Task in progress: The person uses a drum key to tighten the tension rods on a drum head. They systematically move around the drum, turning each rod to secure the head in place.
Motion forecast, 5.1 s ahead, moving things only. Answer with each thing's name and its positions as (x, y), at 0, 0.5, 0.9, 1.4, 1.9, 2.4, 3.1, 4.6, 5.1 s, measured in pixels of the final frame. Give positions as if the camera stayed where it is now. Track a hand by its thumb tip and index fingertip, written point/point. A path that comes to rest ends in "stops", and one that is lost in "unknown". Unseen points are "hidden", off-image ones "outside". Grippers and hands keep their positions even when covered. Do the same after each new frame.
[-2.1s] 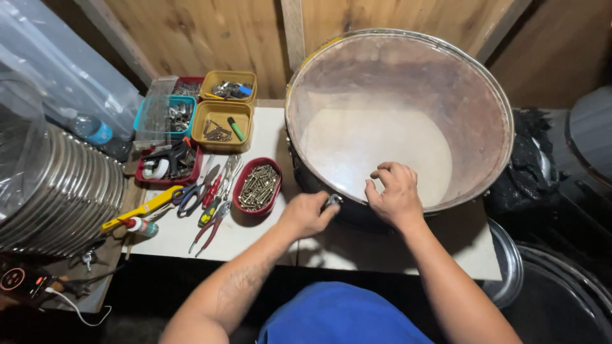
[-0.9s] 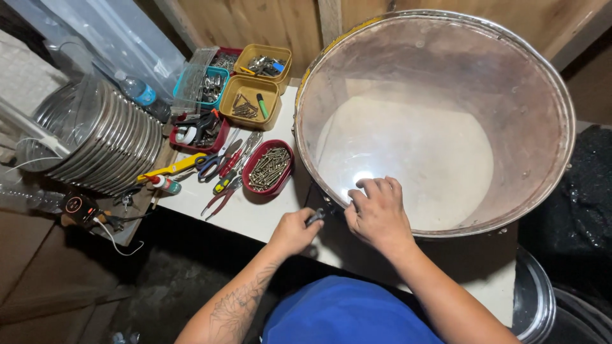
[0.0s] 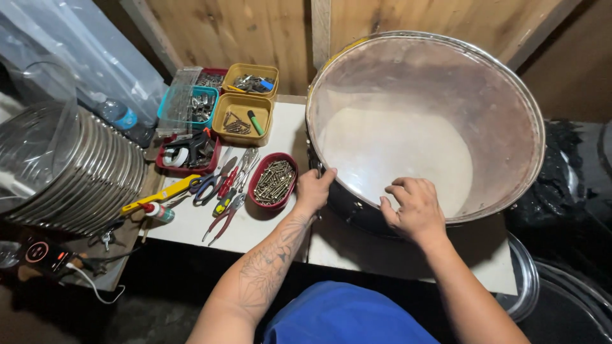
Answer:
large black drum with clear head: (424, 134) (419, 153) (425, 152) (430, 146) (429, 148) (425, 149) (421, 147) (432, 139) (433, 140)
small silver wrench: (319, 183) (335, 226) (352, 234) (360, 233) (321, 203) (323, 192) (323, 190) (338, 227) (322, 199)
left hand: (333, 170)/(324, 184) (352, 213)/(340, 224) (376, 222)/(360, 232) (383, 226)/(367, 235) (339, 190)/(335, 196) (340, 178)/(330, 191) (342, 179)/(329, 192) (344, 205)/(348, 209) (337, 195)/(337, 194)
right hand: (383, 198)/(388, 192) (430, 215)/(430, 210) (460, 206)/(458, 206) (470, 191)/(472, 192) (467, 196)/(471, 194) (467, 197)/(472, 195) (477, 194)/(479, 195) (375, 195)/(378, 192) (376, 195)/(379, 192)

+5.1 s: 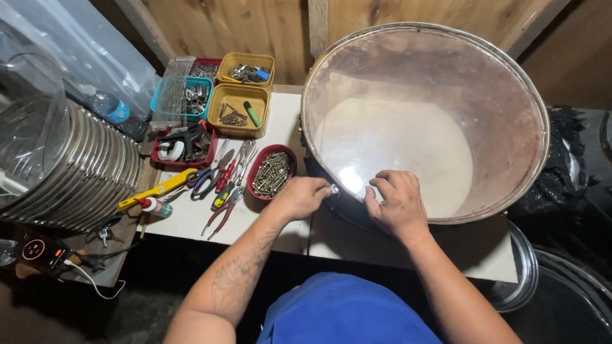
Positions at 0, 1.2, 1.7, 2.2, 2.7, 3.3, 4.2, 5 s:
small silver wrench: (316, 195) (329, 218) (306, 178) (337, 221) (315, 197) (335, 219) (314, 191) (353, 217)
left hand: (331, 190)/(331, 189) (337, 196)/(338, 201) (322, 181)/(322, 178) (339, 202)/(343, 203) (331, 193)/(332, 192) (336, 200)/(336, 200) (326, 191)/(328, 191) (342, 193)/(347, 197)

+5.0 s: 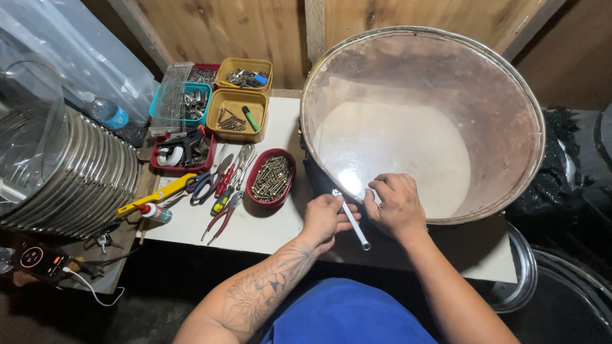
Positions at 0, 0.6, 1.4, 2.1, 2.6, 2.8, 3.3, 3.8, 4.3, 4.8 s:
small silver wrench: (352, 220) (317, 197) (350, 218) (329, 217) (325, 215) (317, 209) (323, 213) (353, 214) (327, 214) (312, 191)
left hand: (341, 196)/(345, 200) (328, 194)/(328, 194) (341, 195)/(344, 199) (334, 198)/(336, 199) (334, 191)/(337, 197) (333, 191)/(334, 196) (329, 193)/(331, 194) (343, 191)/(345, 196) (338, 194)/(338, 194) (325, 188)/(320, 187)

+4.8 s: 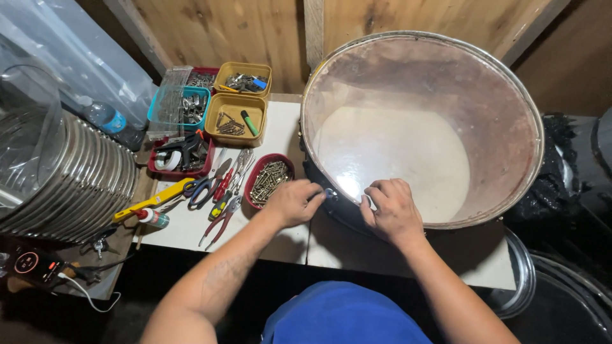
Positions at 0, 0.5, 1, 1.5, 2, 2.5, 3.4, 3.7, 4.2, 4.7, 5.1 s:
small silver wrench: (312, 198) (345, 224) (315, 202) (313, 201) (344, 224) (341, 224) (342, 224) (351, 220) (314, 198) (329, 221) (348, 219)
left hand: (325, 196)/(320, 194) (341, 201)/(339, 203) (330, 201)/(331, 199) (322, 203)/(323, 195) (341, 205)/(338, 205) (342, 201)/(340, 199) (343, 206)/(342, 206) (344, 199)/(347, 204) (325, 197)/(328, 194) (337, 205)/(337, 204) (343, 198)/(345, 203)

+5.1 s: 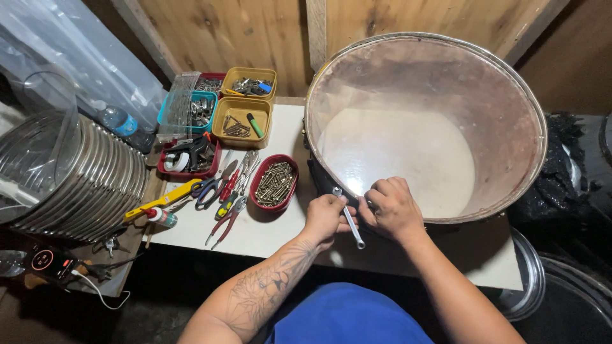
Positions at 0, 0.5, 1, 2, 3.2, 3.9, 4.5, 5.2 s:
large black drum with clear head: (425, 132) (426, 132) (426, 131) (428, 133) (429, 132) (432, 133) (430, 154) (421, 154)
small silver wrench: (349, 218) (317, 197) (328, 215) (311, 173) (320, 212) (305, 199) (278, 200) (290, 183)
left hand: (344, 197)/(347, 202) (328, 194)/(330, 193) (335, 199)/(336, 200) (322, 184)/(326, 183) (340, 200)/(339, 200) (311, 205)/(307, 199) (291, 193)/(287, 201) (306, 177)/(298, 176)
right hand: (362, 200)/(373, 203) (362, 200)/(375, 207) (360, 202)/(374, 206) (361, 202)/(375, 208) (364, 203)/(375, 207) (360, 205)/(373, 205) (386, 248)/(408, 253) (395, 243)/(407, 248)

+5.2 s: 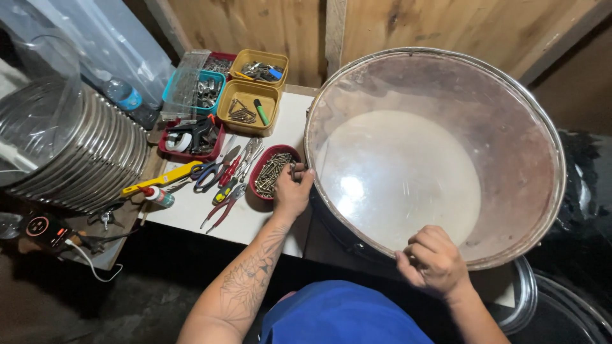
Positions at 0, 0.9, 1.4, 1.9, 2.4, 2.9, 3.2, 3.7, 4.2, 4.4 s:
large black drum with clear head: (434, 161) (429, 162) (430, 161) (435, 161) (438, 161) (439, 160) (443, 159) (445, 158) (444, 154) (452, 152)
small silver wrench: (295, 176) (303, 174) (303, 175) (303, 175) (303, 174) (300, 192) (292, 204) (300, 129) (299, 129) (313, 149)
left hand: (311, 171)/(303, 169) (323, 176)/(309, 163) (323, 177)/(310, 163) (323, 175)/(309, 162) (323, 175)/(310, 161) (308, 161)/(306, 171) (305, 177)/(305, 184) (321, 126)/(311, 132) (321, 131)/(317, 135) (332, 150)/(325, 155)
right hand: (397, 251)/(409, 257) (419, 228)/(426, 239) (419, 227)/(425, 238) (420, 228)/(426, 238) (421, 228)/(426, 238) (422, 228)/(427, 238) (422, 230)/(427, 239) (424, 232)/(428, 242) (437, 225)/(442, 233) (483, 211)/(488, 216)

